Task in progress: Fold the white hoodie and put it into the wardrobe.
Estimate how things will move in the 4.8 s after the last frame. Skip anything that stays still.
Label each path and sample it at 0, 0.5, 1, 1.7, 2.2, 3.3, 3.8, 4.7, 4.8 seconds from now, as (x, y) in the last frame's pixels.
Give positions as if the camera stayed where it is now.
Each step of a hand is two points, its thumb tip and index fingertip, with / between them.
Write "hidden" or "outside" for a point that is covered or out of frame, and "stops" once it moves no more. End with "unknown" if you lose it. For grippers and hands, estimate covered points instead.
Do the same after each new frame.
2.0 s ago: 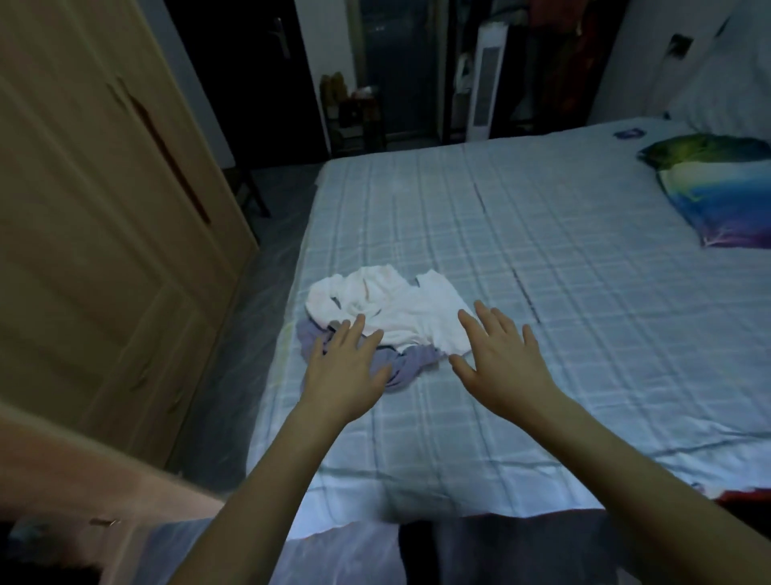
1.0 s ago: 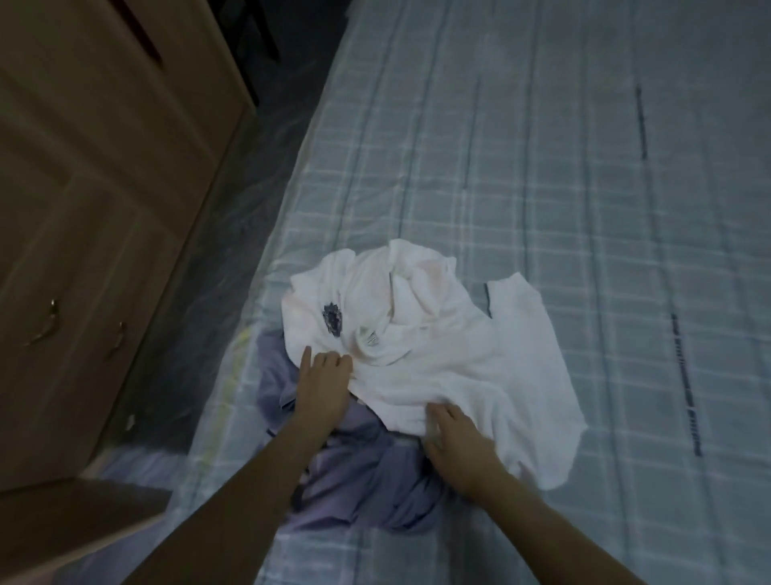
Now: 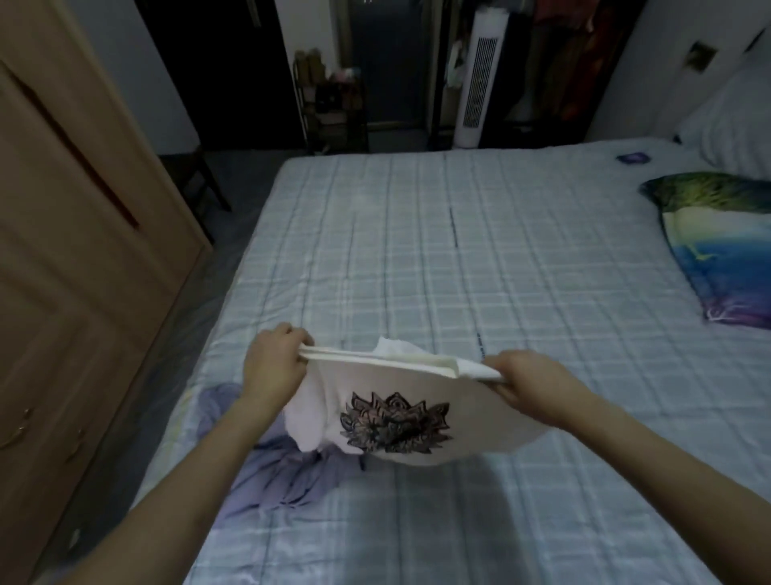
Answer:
white sweatshirt with mandala print: (404, 404) (567, 477) (516, 526) (469, 378) (462, 377) (477, 409) (473, 407) (444, 387) (441, 386)
left hand: (296, 360)/(307, 348) (451, 500)/(407, 473) (373, 440)/(370, 444) (385, 296)/(384, 300) (448, 375)/(454, 360) (438, 507)/(438, 512) (348, 441)/(339, 454) (339, 422)/(335, 426) (351, 405)/(341, 376)
right hand: (482, 380)/(486, 379) (716, 456)/(716, 463) (627, 418)/(634, 434) (528, 284)/(531, 286) (496, 347)/(498, 330) (572, 510)/(566, 513) (462, 476)/(453, 465) (384, 388)/(377, 391) (393, 386)/(385, 392)

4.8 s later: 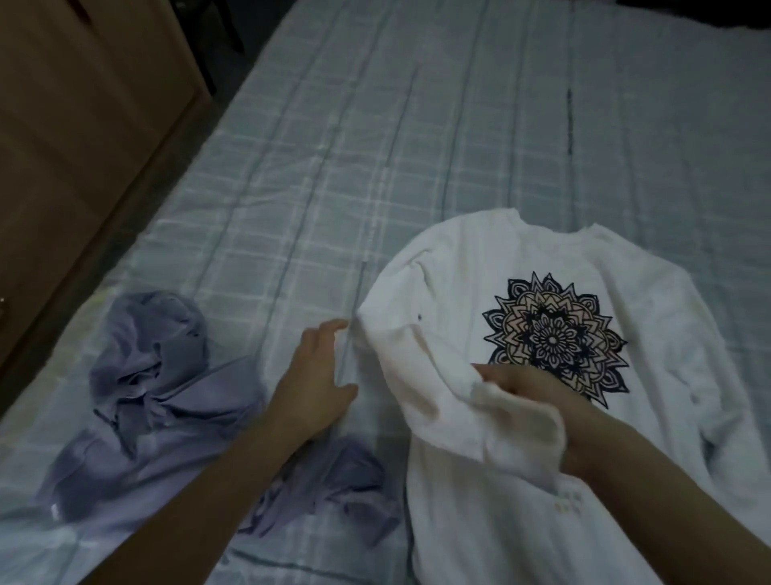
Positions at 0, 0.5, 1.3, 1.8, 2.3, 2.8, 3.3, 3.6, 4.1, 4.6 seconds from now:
white sweatshirt with mandala print: (560, 416) (580, 410) (584, 388) (554, 376) (560, 378) (622, 372) (684, 367) (682, 368) (621, 372) (599, 358)
left hand: (362, 386)/(353, 330) (418, 340)/(446, 324) (445, 261)/(426, 269) (438, 234)/(416, 227) (677, 357)/(665, 343) (706, 367)/(677, 347) outside outside (694, 280)/(726, 263) (511, 196)/(522, 197)
right hand: (460, 395)/(437, 396) (624, 416)/(606, 379) (677, 348)/(689, 348) (667, 295)/(671, 292) (750, 484)/(751, 468) outside outside outside (673, 379)/(711, 319) (744, 330)/(722, 304)

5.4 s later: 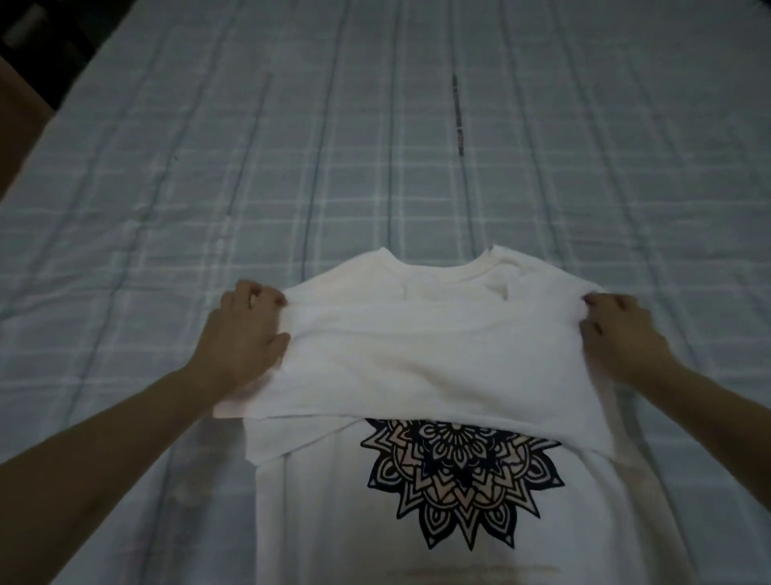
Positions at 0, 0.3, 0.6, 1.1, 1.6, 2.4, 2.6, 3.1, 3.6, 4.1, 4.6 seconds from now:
white sweatshirt with mandala print: (448, 452) (450, 443) (449, 441) (458, 464) (465, 507) outside outside outside outside outside outside
left hand: (284, 341)/(278, 310) (329, 307)/(325, 275) (306, 303)/(335, 292) (310, 328)/(312, 292) (282, 357)/(300, 334) outside outside (317, 525)/(328, 434) (294, 466)/(326, 441) outside outside/(319, 574)
right hand: (592, 326)/(594, 307) (549, 285)/(555, 252) (554, 274)/(562, 265) (551, 317)/(545, 281) (598, 357)/(588, 329) outside outside/(653, 554) (633, 544)/(624, 453) (689, 517)/(665, 468) outside outside

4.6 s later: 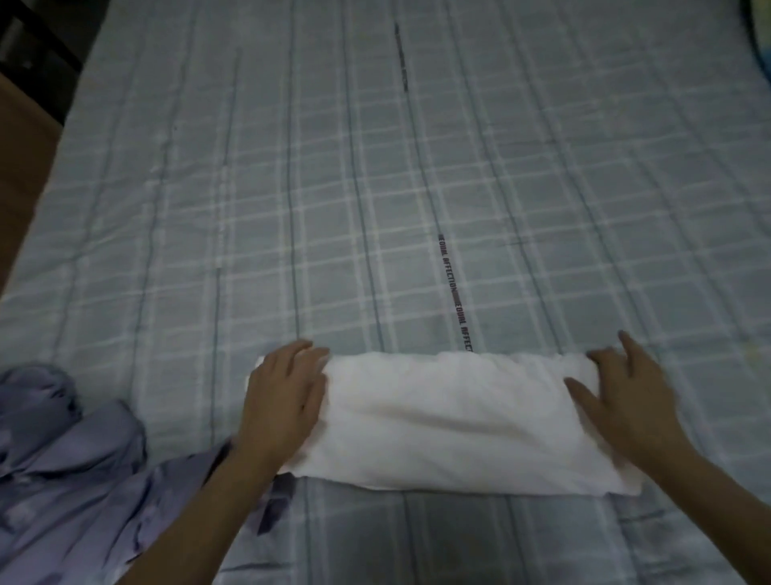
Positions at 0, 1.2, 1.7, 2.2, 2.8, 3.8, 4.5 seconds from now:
white sweatshirt with mandala print: (452, 422) (446, 415) (413, 421) (339, 413) (346, 422) (341, 446) hidden
left hand: (320, 376)/(323, 361) (431, 402)/(427, 357) (411, 370)/(429, 363) (307, 373)/(275, 355) (319, 373)/(325, 339) (271, 464)/(297, 390) unknown
right hand: (570, 387)/(597, 363) (555, 387)/(569, 368) (421, 357)/(415, 329) (357, 426)/(356, 376) (383, 375)/(396, 332) (405, 393)/(392, 369) unknown

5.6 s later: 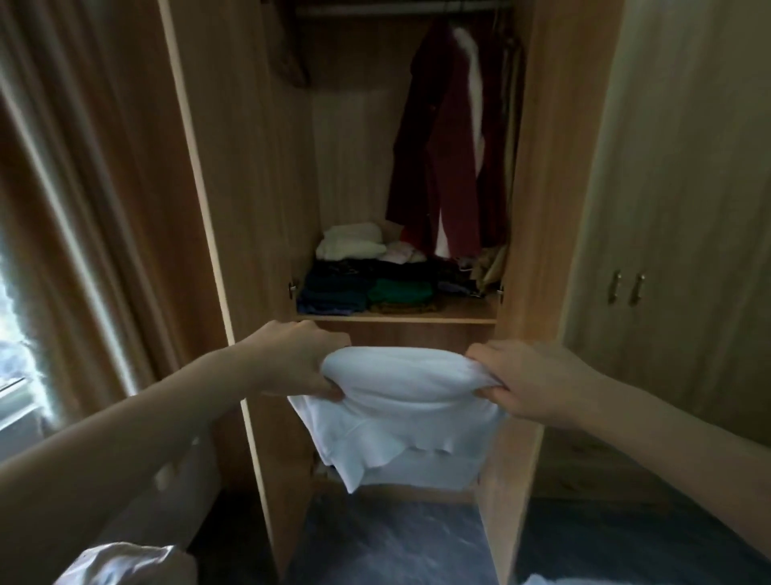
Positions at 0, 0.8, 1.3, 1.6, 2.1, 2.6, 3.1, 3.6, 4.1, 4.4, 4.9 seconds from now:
white sweatshirt with mandala print: (404, 413) (411, 301) (390, 286) (379, 271) (374, 273) (398, 273) (399, 281) stops
left hand: (350, 394)/(351, 362) (375, 293)/(373, 280) (363, 279)/(364, 269) (356, 270)/(357, 262) (353, 269)/(353, 263) (382, 261)/(382, 261) (401, 271)/(399, 270) (397, 278)/(395, 266) (397, 278)/(395, 268) (396, 276)/(397, 265) (423, 313)/(432, 296)
right hand: (470, 387)/(468, 373) (448, 284)/(445, 276) (424, 275)/(424, 270) (408, 262)/(408, 259) (398, 264)/(397, 258) (414, 255)/(423, 252) (407, 275)/(412, 279) (401, 275)/(409, 265) (402, 277)/(409, 268) (400, 275)/(410, 265) (428, 313)/(447, 302)

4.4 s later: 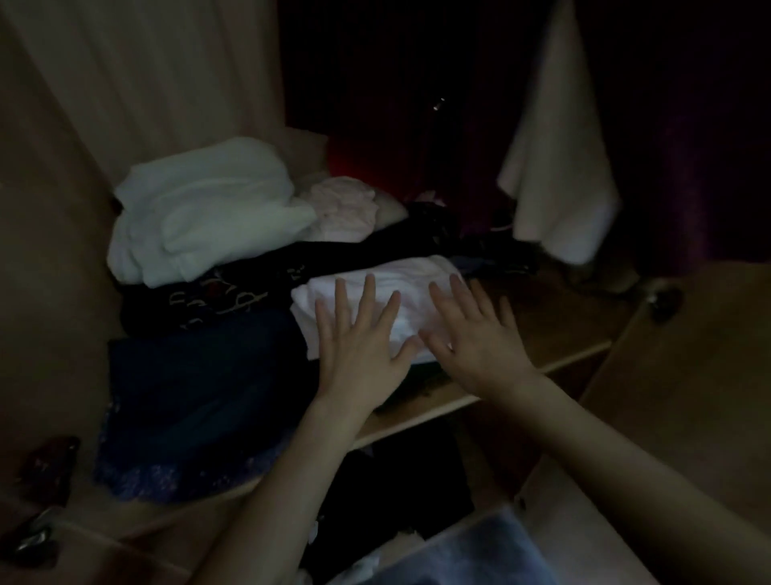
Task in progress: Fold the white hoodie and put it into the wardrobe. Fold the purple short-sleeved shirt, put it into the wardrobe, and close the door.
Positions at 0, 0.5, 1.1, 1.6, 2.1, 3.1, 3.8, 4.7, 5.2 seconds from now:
left hand: (417, 336)/(395, 287) (616, 519)/(611, 433) unknown
right hand: (424, 327)/(435, 280) (669, 548)/(701, 467) unknown

